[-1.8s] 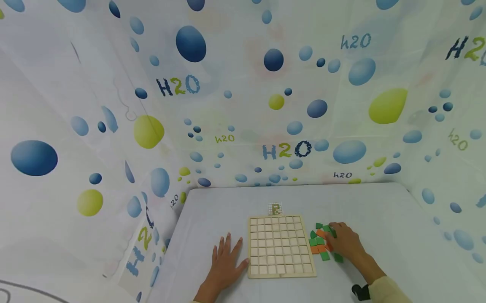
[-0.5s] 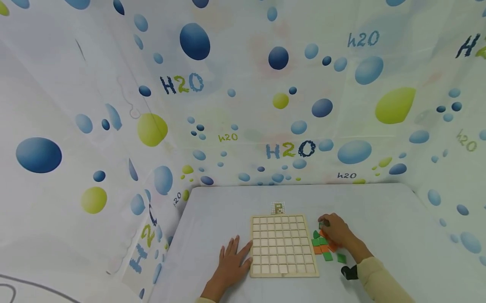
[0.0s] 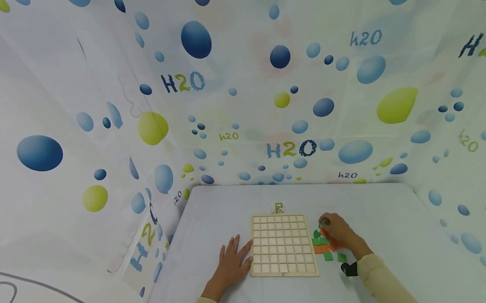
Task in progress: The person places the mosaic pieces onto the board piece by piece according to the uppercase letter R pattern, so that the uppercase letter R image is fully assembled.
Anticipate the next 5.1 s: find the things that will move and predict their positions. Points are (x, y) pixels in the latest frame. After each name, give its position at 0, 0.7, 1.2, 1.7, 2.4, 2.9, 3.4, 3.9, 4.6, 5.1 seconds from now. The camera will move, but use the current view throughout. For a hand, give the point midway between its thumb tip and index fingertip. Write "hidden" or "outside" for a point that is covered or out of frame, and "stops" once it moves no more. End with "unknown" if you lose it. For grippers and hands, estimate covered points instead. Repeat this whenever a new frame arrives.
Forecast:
orange square tile: (324, 233) (324, 233) (330, 227) (329, 224) (321, 216) (297, 219) (281, 222) (277, 223) (272, 226) (271, 226)
right hand: (315, 224) (323, 226) (323, 226) (323, 223) (316, 215) (291, 218) (273, 221) (270, 221) (264, 226) (265, 227)

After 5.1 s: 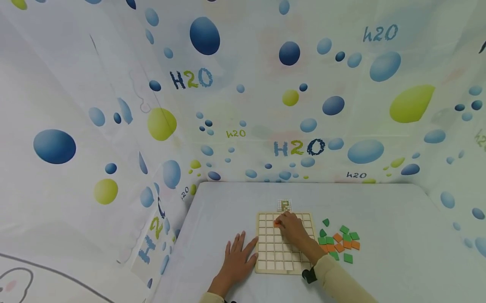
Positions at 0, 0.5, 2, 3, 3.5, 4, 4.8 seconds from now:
green square tile: (345, 229) (345, 229) (344, 228) (340, 225) (336, 220) (321, 217) (293, 219)
right hand: (271, 225) (296, 222) (340, 225) (333, 225) (330, 220) (315, 216) (285, 218)

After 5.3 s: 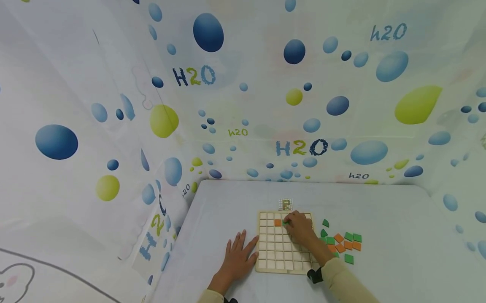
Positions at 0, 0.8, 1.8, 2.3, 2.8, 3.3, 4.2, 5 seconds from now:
orange square tile: (339, 238) (339, 238) (339, 238) (338, 233) (337, 229) (336, 226) (312, 219) (297, 222)
right hand: (278, 224) (287, 223) (334, 239) (332, 233) (331, 229) (329, 226) (304, 217) (289, 223)

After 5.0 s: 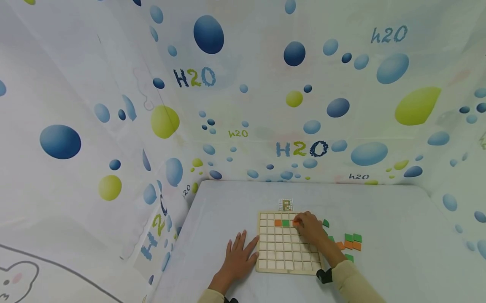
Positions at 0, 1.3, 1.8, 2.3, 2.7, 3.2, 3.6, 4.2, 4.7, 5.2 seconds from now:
green quarter-circle tile: (326, 223) (326, 223) (326, 222) (329, 223) (329, 222) (328, 221) (322, 220) (305, 222) (302, 224) (301, 225)
right hand: (289, 224) (291, 222) (315, 220) (320, 222) (320, 222) (319, 222) (312, 220) (297, 223) (292, 226) (293, 227)

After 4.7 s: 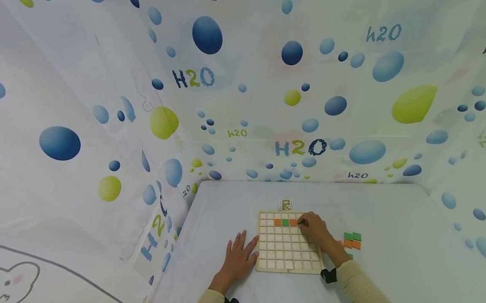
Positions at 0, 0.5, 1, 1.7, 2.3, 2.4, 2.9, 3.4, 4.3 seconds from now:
green square tile: (348, 237) (348, 237) (348, 237) (346, 235) (345, 233) (342, 233) (338, 231) (334, 227) (312, 221)
right hand: (292, 225) (292, 226) (293, 226) (329, 227) (341, 231) (338, 230) (330, 229) (328, 228) (304, 220)

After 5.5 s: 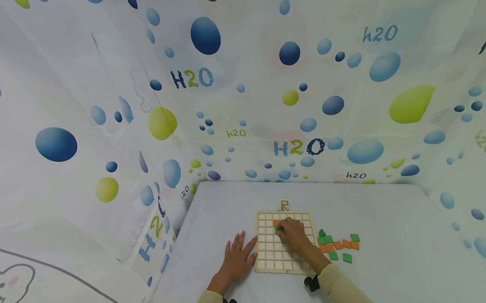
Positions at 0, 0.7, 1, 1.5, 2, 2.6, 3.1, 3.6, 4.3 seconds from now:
green square tile: (329, 239) (329, 239) (329, 239) (335, 238) (339, 237) (336, 233) (333, 226) (311, 226) (301, 230)
right hand: (271, 232) (273, 232) (290, 229) (330, 236) (333, 237) (331, 232) (326, 226) (304, 225) (295, 232)

